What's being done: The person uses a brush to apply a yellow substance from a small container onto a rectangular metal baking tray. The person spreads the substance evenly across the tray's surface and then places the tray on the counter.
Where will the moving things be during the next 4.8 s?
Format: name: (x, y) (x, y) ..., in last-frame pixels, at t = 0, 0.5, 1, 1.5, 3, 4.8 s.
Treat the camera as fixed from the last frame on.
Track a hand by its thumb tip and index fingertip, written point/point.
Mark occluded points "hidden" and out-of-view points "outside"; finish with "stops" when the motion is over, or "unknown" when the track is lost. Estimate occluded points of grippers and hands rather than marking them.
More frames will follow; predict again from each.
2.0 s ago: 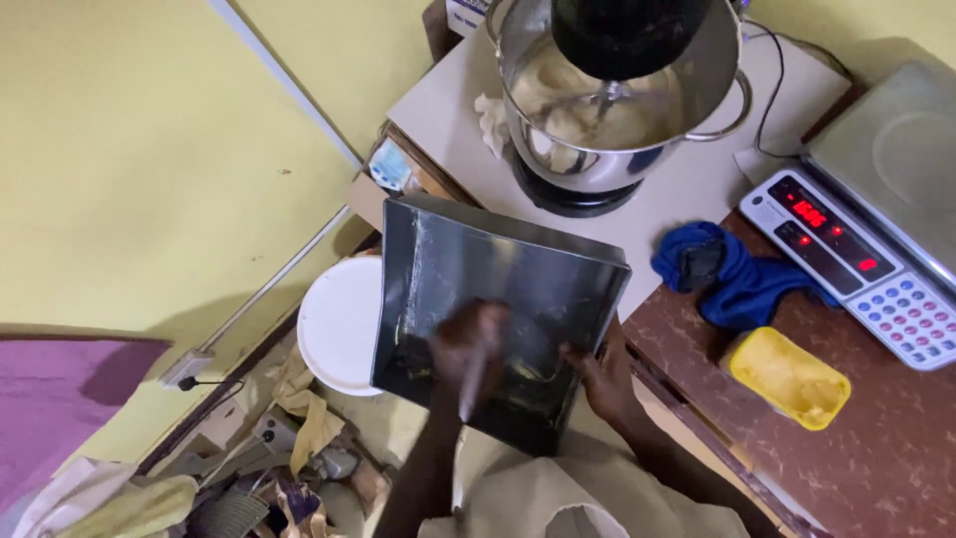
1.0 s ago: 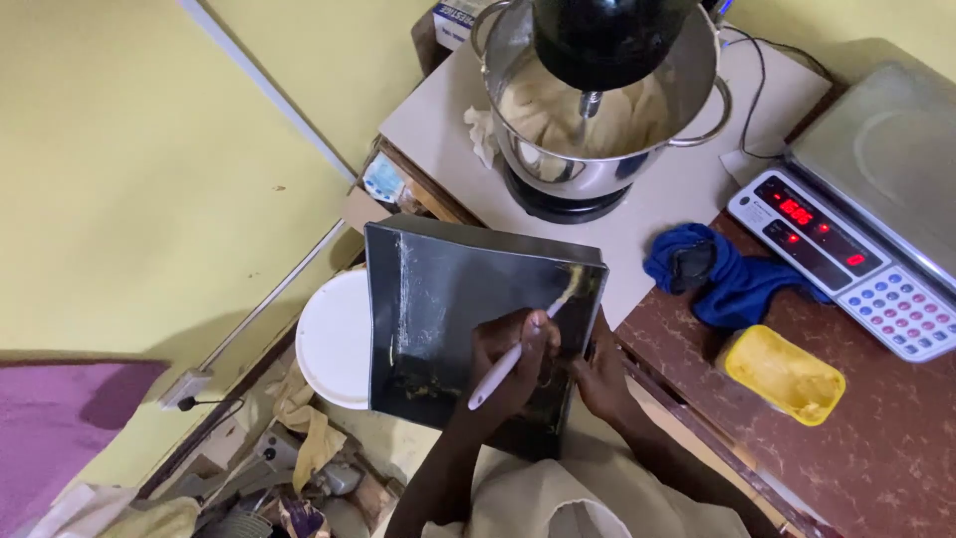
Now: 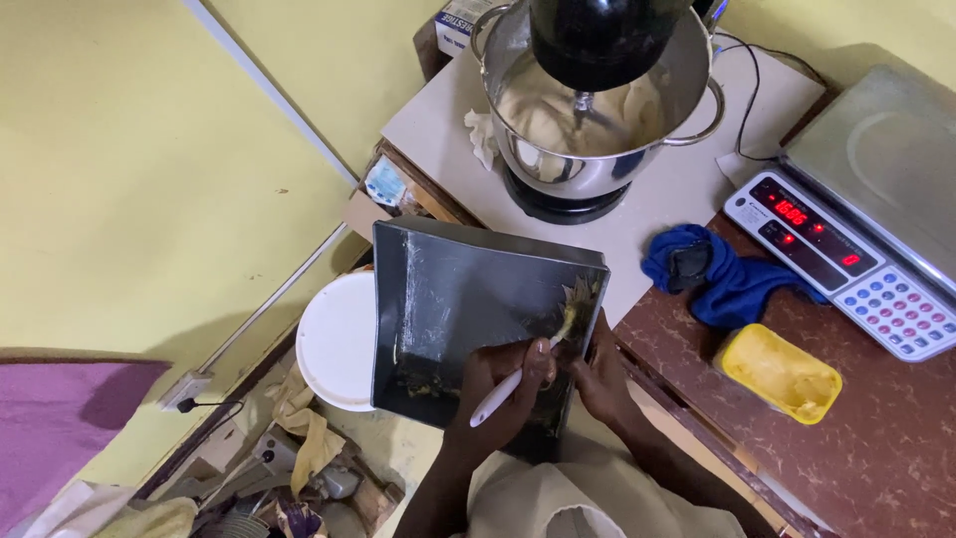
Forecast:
white-handled pastry brush: (535, 357) (449, 372) (499, 357) (494, 347) (514, 396) (475, 317)
left hand: (546, 345)/(536, 387) (455, 369)/(472, 373) (485, 365)/(501, 372) (493, 329)/(514, 339) (524, 384)/(528, 408) (486, 295)/(500, 329)

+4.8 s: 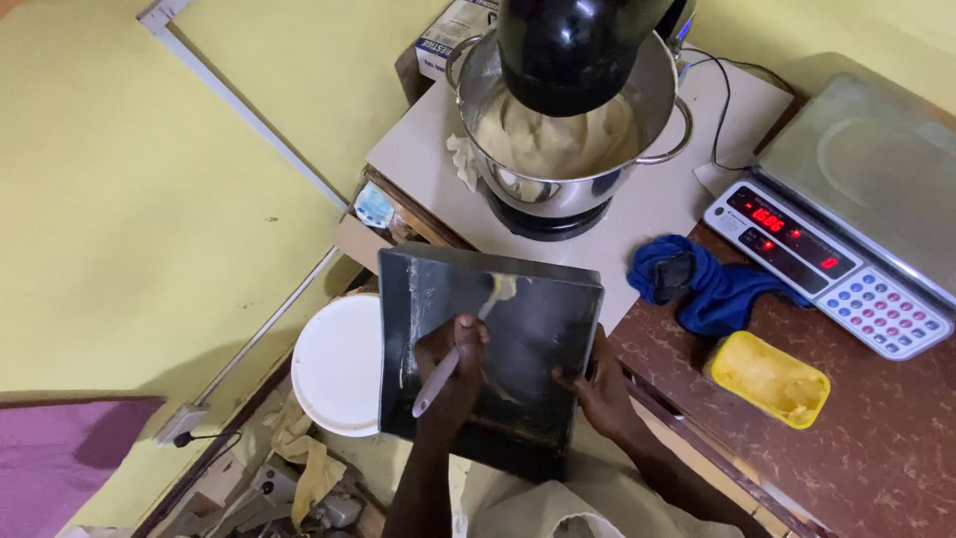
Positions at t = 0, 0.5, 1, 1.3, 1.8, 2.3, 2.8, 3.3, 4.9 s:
white-handled pastry brush: (463, 344) (510, 372) (462, 396) (403, 386) (494, 390) (488, 373) (499, 372) (491, 359) (425, 368)
left hand: (472, 321)/(489, 354) (526, 352)/(519, 390) (471, 385)/(477, 387) (410, 377)/(420, 410) (490, 378)/(497, 379) (493, 386)/(490, 359) (509, 361)/(518, 370) (470, 336)/(490, 348) (441, 359)/(445, 361)
right hand: (556, 363)/(565, 315) (552, 363)/(565, 314) (552, 354)/(561, 303) (546, 358)/(556, 311) (552, 357)/(567, 309) (548, 356)/(563, 301) (545, 359)/(558, 304) (545, 355)/(582, 296) (550, 350)/(561, 302)

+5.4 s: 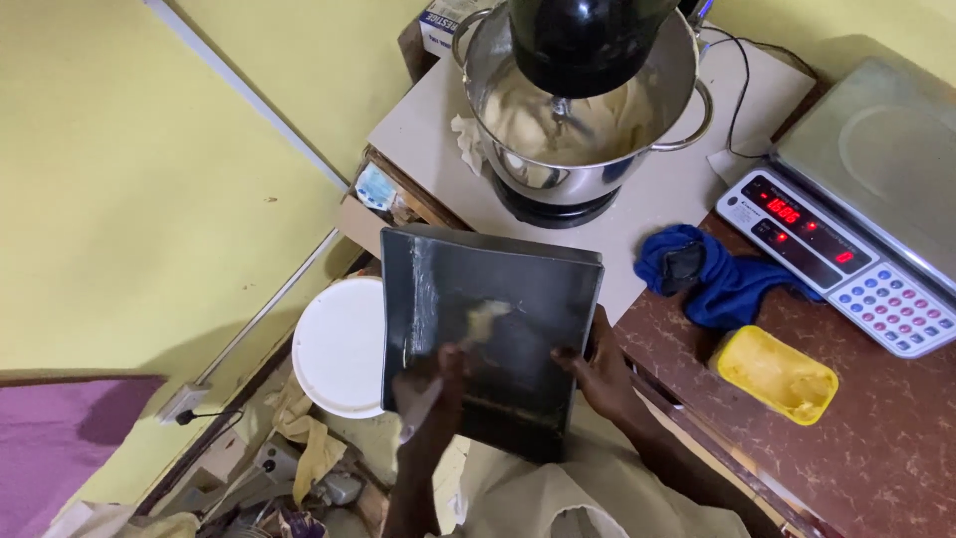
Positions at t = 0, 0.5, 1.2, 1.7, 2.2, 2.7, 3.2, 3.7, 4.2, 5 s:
white-handled pastry brush: (448, 371) (500, 387) (455, 364) (486, 388) (508, 399) (454, 367) (423, 357) (445, 386) (506, 405) (465, 400)
left hand: (455, 355)/(453, 369) (509, 370)/(509, 407) (466, 356)/(470, 362) (501, 378)/(491, 406) (520, 383)/(519, 411) (467, 342)/(463, 357) (436, 342)/(445, 366) (457, 371)/(469, 386) (515, 392)/(516, 410) (474, 381)/(481, 412)
right hand: (555, 344)/(570, 298) (557, 349)/(569, 305) (561, 345)/(576, 297) (561, 342)/(576, 297) (556, 347)/(573, 306) (554, 349)/(590, 292) (562, 345)/(586, 290) (558, 357)/(575, 303) stops

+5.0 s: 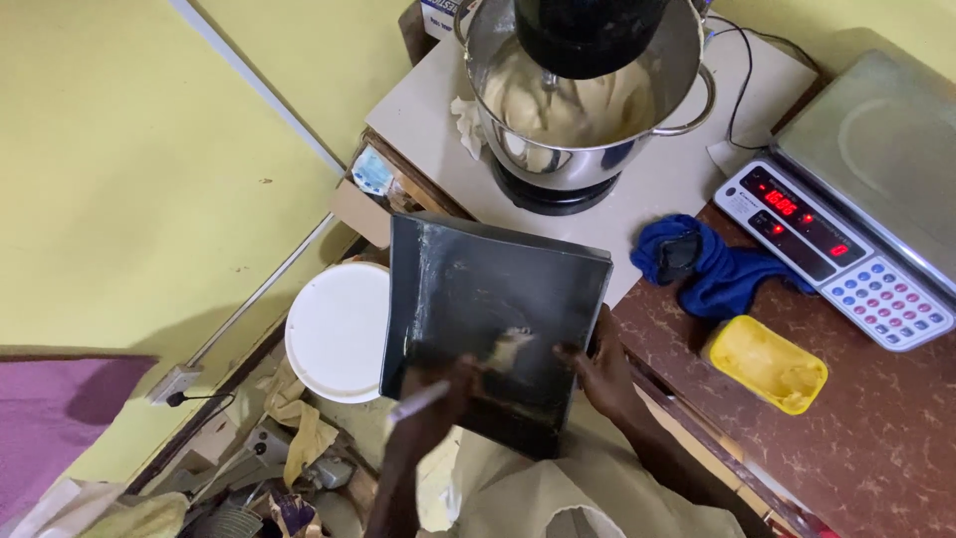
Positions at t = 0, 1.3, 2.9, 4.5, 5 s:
dark rectangular metal baking tray: (494, 332) (494, 329) (486, 325) (475, 325) (485, 324)
white-handled pastry brush: (459, 381) (496, 386) (463, 378) (417, 338) (423, 317)
left hand: (468, 362)/(475, 393) (514, 371)/(507, 402) (471, 369)/(479, 377) (418, 316)/(428, 315) (427, 294)/(446, 335)
right hand: (556, 341)/(573, 292) (563, 342)/(574, 293) (553, 332)/(567, 286) (541, 330)/(556, 283) (549, 331)/(569, 284)

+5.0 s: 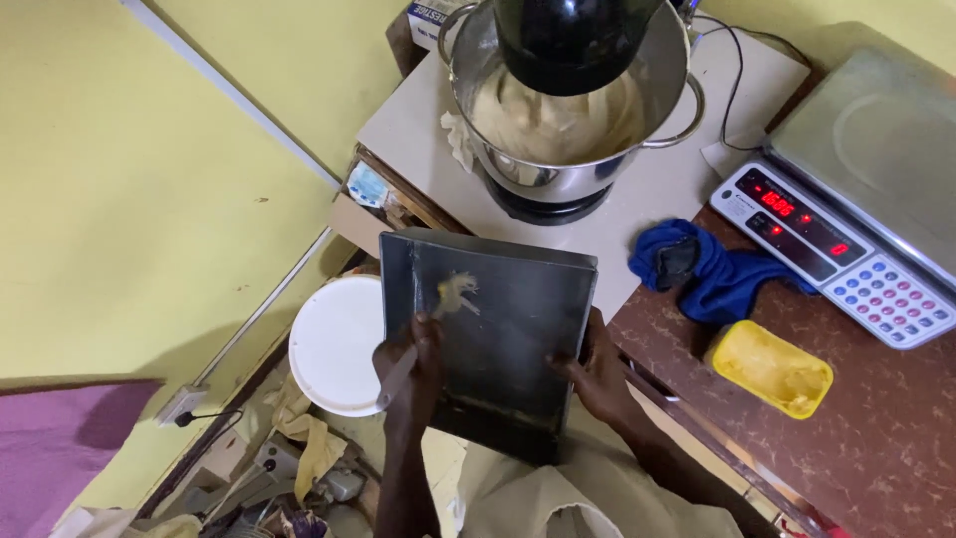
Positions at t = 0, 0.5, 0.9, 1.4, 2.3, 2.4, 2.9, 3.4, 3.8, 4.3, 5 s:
white-handled pastry brush: (423, 339) (479, 377) (495, 368) (425, 353) (413, 368) (420, 366) (474, 361) (485, 329) (464, 324) (466, 356) (442, 361)
left hand: (425, 316)/(447, 357) (498, 364)/(504, 387) (503, 378)/(511, 369) (432, 362)/(429, 311) (386, 410)/(388, 389) (395, 409)/(398, 395) (442, 411)/(457, 380) (456, 374)/(476, 333) (424, 383)/(439, 350) (435, 405)/(447, 368) (454, 413)/(460, 378)

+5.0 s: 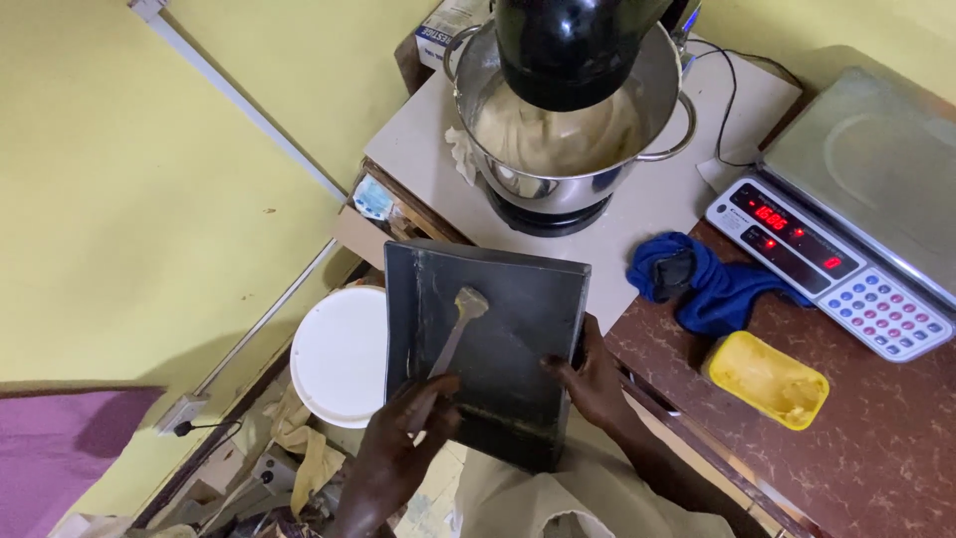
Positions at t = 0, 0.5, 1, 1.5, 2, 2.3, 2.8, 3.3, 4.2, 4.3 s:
dark rectangular metal baking tray: (484, 353) (486, 351) (480, 359) (482, 357) (482, 356) (485, 353) (501, 339) (501, 342) (489, 342) (491, 342)
white-handled pastry brush: (444, 360) (436, 337) (440, 407) (447, 411) (479, 420) (501, 424) (482, 410) (507, 400) (509, 348) (500, 361)
left hand: (454, 410)/(461, 378) (440, 367)/(440, 328) (454, 418)/(477, 413) (475, 416)/(477, 413) (504, 418)/(504, 423) (505, 407)/(516, 417) (470, 404)/(481, 421) (488, 394)/(506, 403) (489, 352)/(510, 349) (484, 358)/(504, 355)
right hand: (546, 352)/(563, 310) (547, 351)/(565, 309) (541, 356)/(556, 313) (544, 355)/(562, 309) (541, 356)/(559, 313) (544, 354)/(562, 313) (567, 347)/(587, 308) (565, 350)/(583, 312) (557, 351)/(572, 303) (558, 351)/(572, 302)

